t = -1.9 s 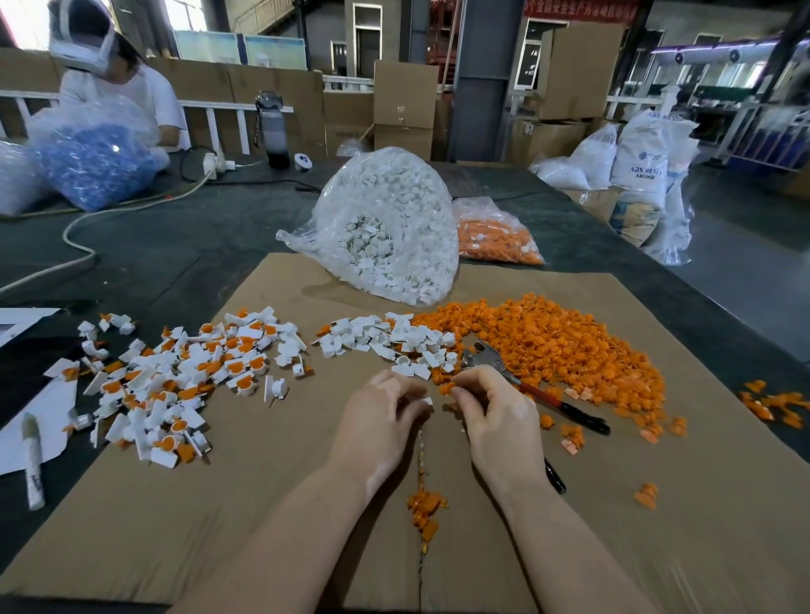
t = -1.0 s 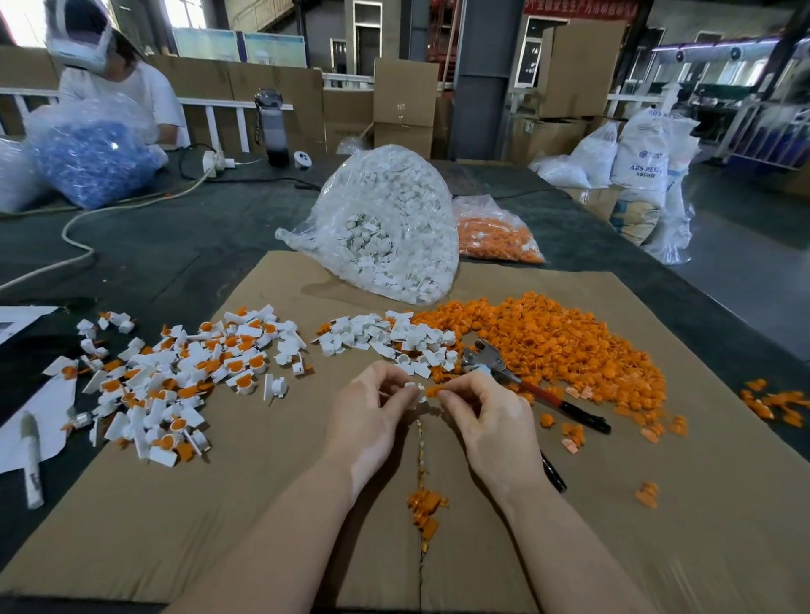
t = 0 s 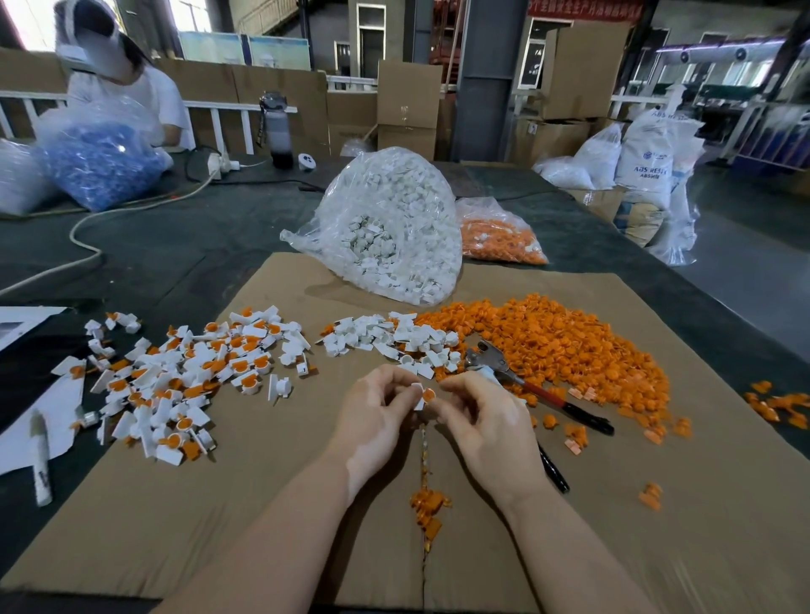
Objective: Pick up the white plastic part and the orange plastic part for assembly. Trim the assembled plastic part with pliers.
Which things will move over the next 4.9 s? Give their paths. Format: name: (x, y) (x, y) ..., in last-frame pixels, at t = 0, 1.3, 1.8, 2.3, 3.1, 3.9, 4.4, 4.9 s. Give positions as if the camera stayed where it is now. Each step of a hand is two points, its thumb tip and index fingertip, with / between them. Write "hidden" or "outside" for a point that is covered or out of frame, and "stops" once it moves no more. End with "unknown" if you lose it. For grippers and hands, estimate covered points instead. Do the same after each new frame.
pliers with red and black handles: (519, 385) (511, 390) (477, 374) (453, 397) (489, 380) (520, 385) stops
small white plastic part: (419, 396) (421, 386) (410, 370) (402, 364) (403, 370) (423, 391) (423, 401) (426, 400)
small orange plastic part: (428, 395) (430, 390) (419, 373) (407, 369) (409, 376) (416, 400) hidden hidden
left hand: (420, 385)/(425, 386) (426, 381)/(420, 379) (417, 372)/(413, 372) (404, 367)/(403, 369) (403, 369)/(405, 363) (438, 410)/(442, 373) stops
right hand: (432, 397)/(435, 385) (494, 397)/(535, 389) (469, 373)/(489, 398) (445, 394)/(469, 426) (469, 380)/(498, 383) (433, 398)/(429, 395) (434, 406)/(431, 404) (438, 400)/(436, 395)

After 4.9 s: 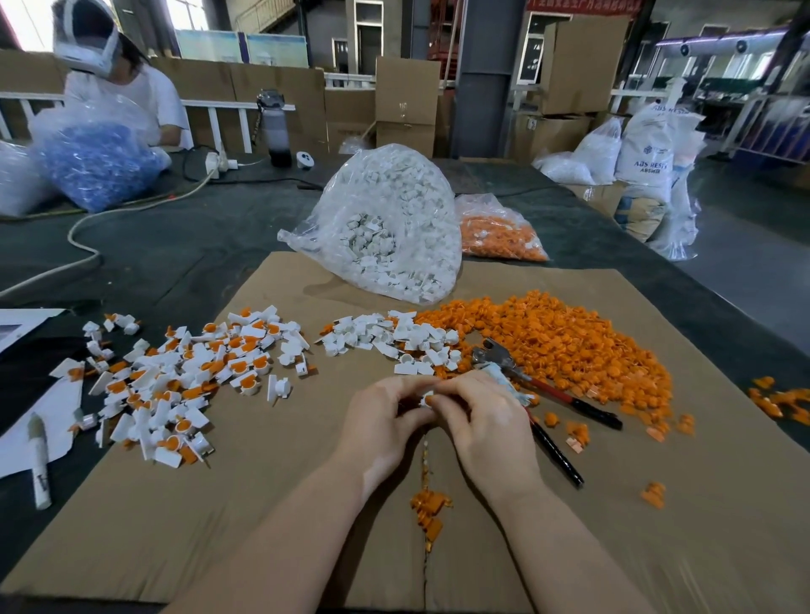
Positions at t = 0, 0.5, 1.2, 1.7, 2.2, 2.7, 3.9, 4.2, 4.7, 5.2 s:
small white plastic part: hidden hidden hidden hidden (433, 393) (419, 395) (415, 389) (423, 398) (426, 398) (420, 394)
small orange plastic part: hidden hidden hidden hidden hidden (454, 389) (430, 387) (433, 395) (436, 400) (427, 393)
left hand: (437, 404)/(446, 374) (424, 386)/(430, 363) (285, 355)/(272, 338) (333, 357)/(348, 322) (431, 393)/(435, 356) (425, 389)/(422, 375) (414, 386)/(418, 385) (424, 395)/(424, 395) (423, 398)/(427, 401) (414, 392)/(425, 387)
right hand: (438, 399)/(436, 394) (455, 390)/(452, 388) (472, 400)/(461, 392) (474, 416)/(464, 379) (474, 421)/(462, 390) (458, 393)/(458, 374) (436, 388)/(440, 397) (435, 405)/(449, 419) (437, 401)/(450, 418) (425, 400)/(425, 372)

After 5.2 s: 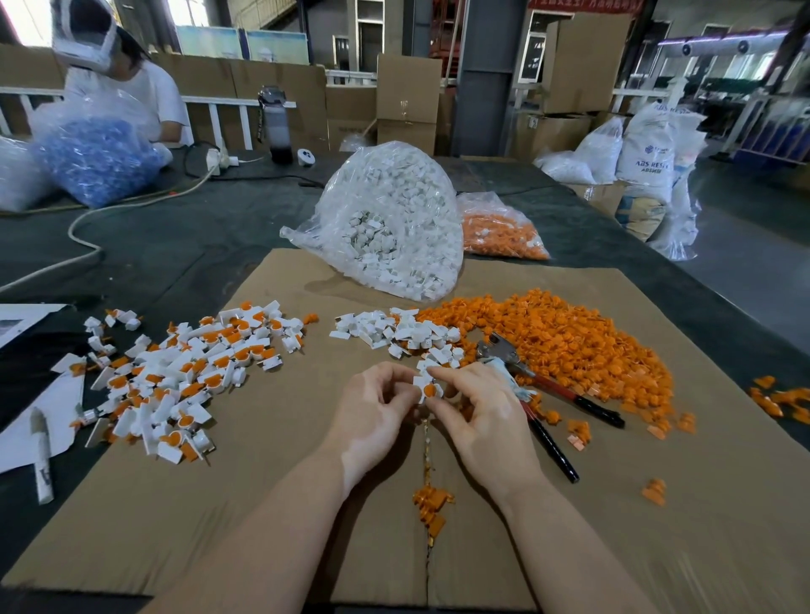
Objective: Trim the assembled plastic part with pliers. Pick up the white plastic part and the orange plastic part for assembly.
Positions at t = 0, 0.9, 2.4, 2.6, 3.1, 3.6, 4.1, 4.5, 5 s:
pliers with red and black handles: (521, 385) (517, 386) (449, 397) (450, 396) (521, 380) (535, 388) stops
small white plastic part: (423, 391) (419, 376) (401, 361) (400, 363) (416, 368) (425, 387) (425, 392) (427, 398) (378, 382)
small orange plastic part: (429, 390) (425, 380) (408, 370) (407, 372) (420, 378) (425, 389) (430, 400) (408, 388) (385, 376)
left hand: (416, 389)/(428, 384) (425, 376)/(422, 373) (406, 366)/(409, 363) (405, 366)/(406, 364) (412, 362)/(419, 353) (419, 381)/(434, 366) (442, 404)/(439, 372) (444, 410)/(443, 381) (382, 375)/(391, 360)
right hand: (428, 397)/(428, 369) (518, 391)/(544, 386) (439, 406)/(455, 415) (436, 404)/(456, 409) (499, 381)/(531, 368) (436, 395)/(432, 391) (441, 403)/(434, 391) (436, 405)/(437, 404) (462, 392)/(466, 394)

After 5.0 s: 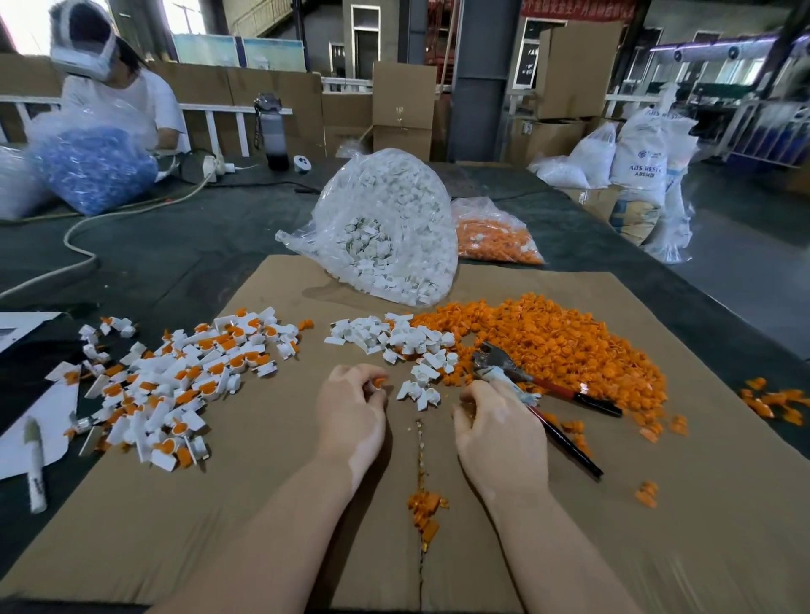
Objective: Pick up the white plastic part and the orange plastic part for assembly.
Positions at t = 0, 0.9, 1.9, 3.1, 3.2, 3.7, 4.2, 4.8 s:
pliers with red and black handles: (528, 394) (528, 394) (528, 394) (528, 394) (528, 394) (528, 394) (528, 394) (507, 380)
small white plastic part: (372, 387) hidden (290, 372) stops
small orange plastic part: (378, 381) hidden (289, 366) stops
left hand: (377, 381)/(386, 365) (314, 338)/(316, 312) (419, 385)/(416, 381) (416, 385)/(418, 392) (418, 385)/(418, 393) (424, 392)/(423, 399) (421, 386)/(431, 378) (425, 385)/(423, 376)
right hand: (455, 396)/(460, 398) (469, 416)/(456, 405) (470, 403)/(462, 394) (440, 396)/(445, 397) (434, 399)/(441, 405) (431, 403)/(445, 419) (430, 400)/(424, 381) (506, 377)/(527, 355)

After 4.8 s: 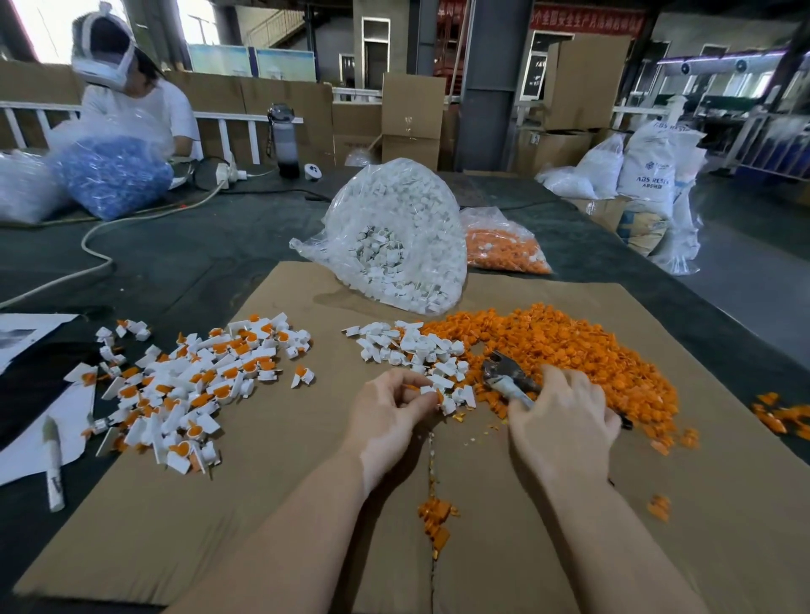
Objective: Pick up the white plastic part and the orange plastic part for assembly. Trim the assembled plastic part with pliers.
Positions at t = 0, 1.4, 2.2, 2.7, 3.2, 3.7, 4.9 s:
pliers with red and black handles: (518, 390) (463, 410) (515, 387) (524, 394) stops
small white plastic part: (428, 391) (410, 378) (425, 380) (435, 398) (435, 410) (438, 413) (396, 390)
small orange plastic part: (438, 398) (418, 386) hidden hidden hidden hidden (402, 383)
left hand: (436, 393)/(433, 384) (417, 378)/(417, 370) (422, 380)/(438, 367) (445, 414)/(446, 379) (449, 413)/(451, 386) (449, 416)/(455, 390) (403, 385)/(411, 369)
right hand: (517, 387)/(538, 365) (438, 409)/(461, 432) (493, 384)/(526, 362) (443, 405)/(441, 405) (445, 417)/(446, 416) (446, 424)/(454, 425) (473, 395)/(464, 393)

